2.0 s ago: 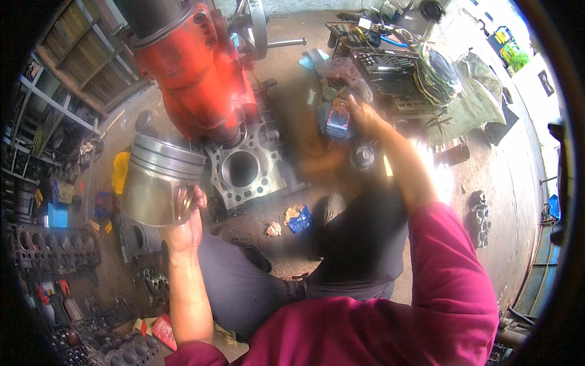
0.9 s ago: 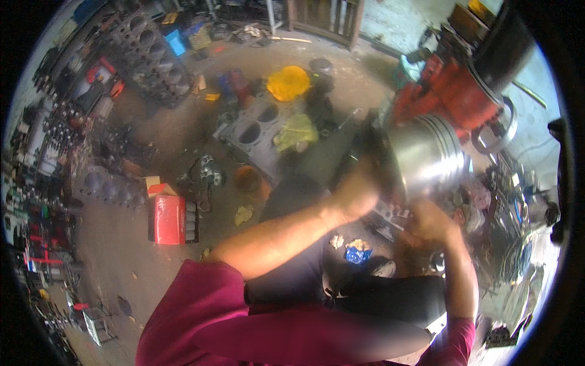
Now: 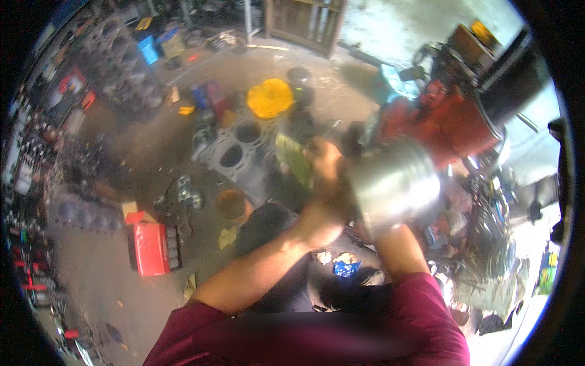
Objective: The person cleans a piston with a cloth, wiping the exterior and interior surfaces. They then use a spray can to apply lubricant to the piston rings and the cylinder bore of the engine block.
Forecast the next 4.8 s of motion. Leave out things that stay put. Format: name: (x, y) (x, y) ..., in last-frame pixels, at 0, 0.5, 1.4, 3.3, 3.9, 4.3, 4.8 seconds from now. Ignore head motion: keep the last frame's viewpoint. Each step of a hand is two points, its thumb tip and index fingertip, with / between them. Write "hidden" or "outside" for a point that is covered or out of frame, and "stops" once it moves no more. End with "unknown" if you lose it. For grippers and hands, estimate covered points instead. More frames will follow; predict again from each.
silver metal piston: (393, 186) (366, 234) (349, 299) (371, 253) (352, 298) (357, 305) (369, 294)
yellow-green cloth: (294, 157) (463, 257) (395, 270) (426, 285) (386, 280) (399, 284) (363, 325)
left hand: (369, 197)/(368, 171) (355, 253)/(361, 245) (355, 275)/(355, 281) (357, 256)/(360, 256) (364, 284)/(359, 281) (352, 291)/(344, 300) (393, 275)/(379, 267)
right hand: (307, 154)/(313, 138) (477, 268)/(475, 254) (382, 285)/(389, 273) (408, 304)/(423, 293) (386, 296)/(399, 274) (407, 279)/(400, 270) (396, 289)/(378, 276)

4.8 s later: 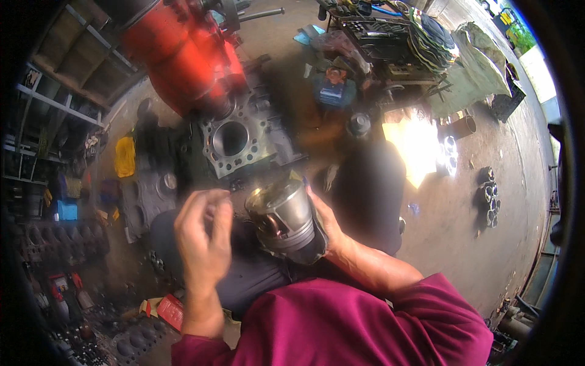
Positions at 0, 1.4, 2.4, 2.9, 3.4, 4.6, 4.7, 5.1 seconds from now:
silver metal piston: (282, 216) (305, 244) (279, 230) (283, 235) (294, 241) (283, 234) stops
yellow-green cloth: (313, 245) (304, 198) (297, 183) (300, 199) (306, 184) (299, 196) (294, 202) (293, 211)
left hand: (232, 200)/(230, 200) (324, 236)/(310, 222) (213, 193)/(246, 190) (276, 187)/(266, 191) (278, 216)/(276, 212) (257, 199)/(259, 204) (260, 201)/(257, 206) (266, 214)/(259, 213)
right hand: (308, 187)/(276, 192) (314, 185)/(297, 186) (294, 184)/(280, 183) (293, 204)/(290, 188) (301, 182)/(288, 182) (297, 208)/(295, 186) (290, 223)/(298, 188) (287, 224)/(289, 185)

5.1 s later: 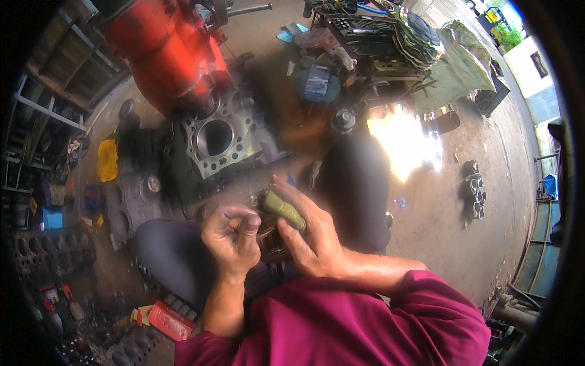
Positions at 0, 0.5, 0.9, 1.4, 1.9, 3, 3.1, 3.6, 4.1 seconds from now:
silver metal piston: (271, 236) (280, 247) (286, 261) (276, 240) (267, 233) (258, 229) (259, 230) (270, 280) (384, 202)
yellow-green cloth: (283, 210) (285, 192) (264, 202) (281, 190) (283, 198) (291, 233) (307, 201) (307, 268) (421, 250)
left hand: (256, 214)/(248, 213) (246, 251)/(252, 231) (208, 245)/(247, 231) (240, 217)/(248, 213) (238, 211)/(238, 212) (218, 203)/(226, 207) (211, 208)/(225, 209) (182, 235)/(235, 241) (142, 252)/(190, 198)
right hand: (279, 223)/(279, 183) (290, 188)/(272, 200) (275, 192)/(262, 209) (293, 188)/(273, 193) (280, 215)/(278, 187) (289, 254)/(281, 213) (304, 228)/(297, 192) (309, 292)/(290, 270) (399, 252)/(402, 230)

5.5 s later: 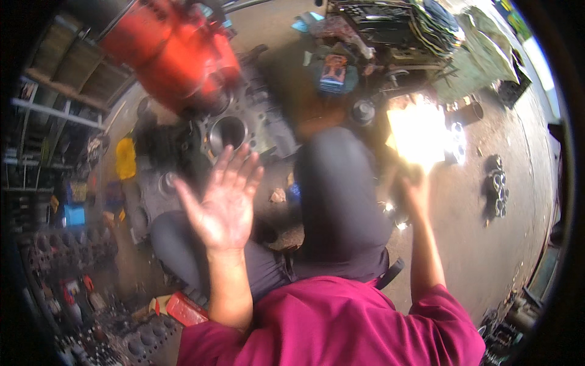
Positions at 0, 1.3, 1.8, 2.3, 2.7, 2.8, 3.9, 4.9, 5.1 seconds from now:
yellow-green cloth: (395, 178) (429, 189) (372, 213) (372, 210) (400, 207) (422, 193) (340, 119) (323, 168) (301, 178)
silver metal piston: (385, 208) (385, 208) (381, 214) (376, 214) (390, 213) (408, 198) (284, 188) (296, 194) (284, 190)
left hand: (171, 182)/(230, 147) (186, 228)/(207, 187) (191, 200)/(200, 173) (225, 196)/(236, 180) (292, 216)/(276, 181) (308, 247)/(295, 181) (299, 232)/(250, 159) (310, 218)/(278, 168) (297, 208)/(269, 166)
right hand: (399, 177)/(408, 166) (444, 166)/(441, 158) (376, 223)/(381, 208) (371, 216)/(381, 207) (400, 216)/(401, 204) (421, 207)/(425, 195) (357, 110)/(341, 101) (320, 204)/(323, 166) (306, 221)/(307, 171)

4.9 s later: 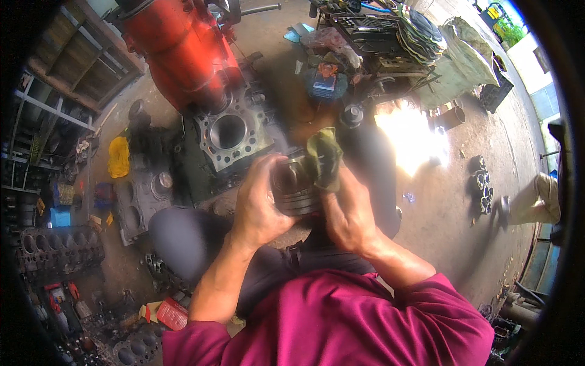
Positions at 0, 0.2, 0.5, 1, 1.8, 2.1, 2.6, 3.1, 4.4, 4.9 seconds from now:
yellow-green cloth: (324, 157) (304, 167) (291, 181) (395, 112) (285, 173) (290, 170) (320, 163) (317, 165) (324, 161) (341, 153)
silver metal piston: (296, 186) (285, 183) (283, 180) (281, 175) (278, 198) (277, 207) (285, 189) (302, 189) (281, 178) (252, 169)
left hand: (312, 206)/(284, 156) (299, 197)/(275, 154) (289, 192)/(266, 155) (298, 209)/(254, 154) (288, 199)/(270, 163) (292, 209)/(266, 166) (300, 225)/(257, 162) (330, 227)/(294, 151) (302, 201)/(283, 173) (227, 186)/(253, 146)
right hand: (322, 191)/(324, 155) (309, 208)/(311, 159) (291, 226)/(282, 181) (445, 119)/(407, 92) (279, 224)/(265, 187) (281, 193)/(289, 137) (316, 158)/(283, 161) (315, 165)/(296, 161) (313, 163)/(311, 155) (316, 169)/(336, 131)

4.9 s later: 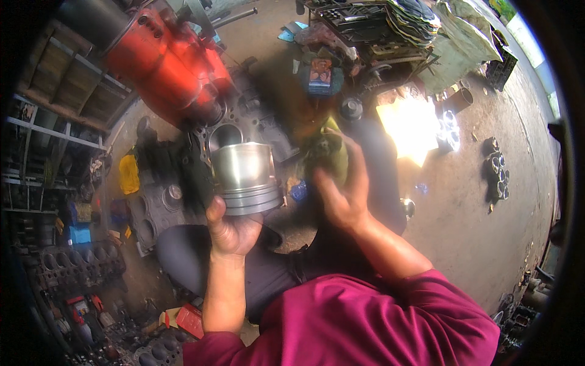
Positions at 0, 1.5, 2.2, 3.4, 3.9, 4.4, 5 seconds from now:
yellow-green cloth: (328, 154) (317, 214) (413, 187) (397, 197) (407, 205) (406, 212) (365, 193)
silver metal piston: (246, 178) (274, 206) (409, 185) (390, 183) (391, 182) (391, 182) hidden
silver metal piston: (407, 208) (407, 208) (407, 208) hidden (402, 208) (403, 213) (360, 230)
left hand: (215, 198)/(243, 155) (258, 242)/(273, 183) (170, 182)/(181, 150) (188, 171)/(188, 151) (193, 175)/(190, 155) (210, 182)/(199, 159) (262, 245)/(319, 201)
right hand: (304, 173)/(321, 131) (309, 238)/(303, 191) (404, 194)/(409, 183) (392, 195)/(391, 191) (406, 205)/(415, 200) (402, 212)/(412, 207) (376, 258)/(338, 169)

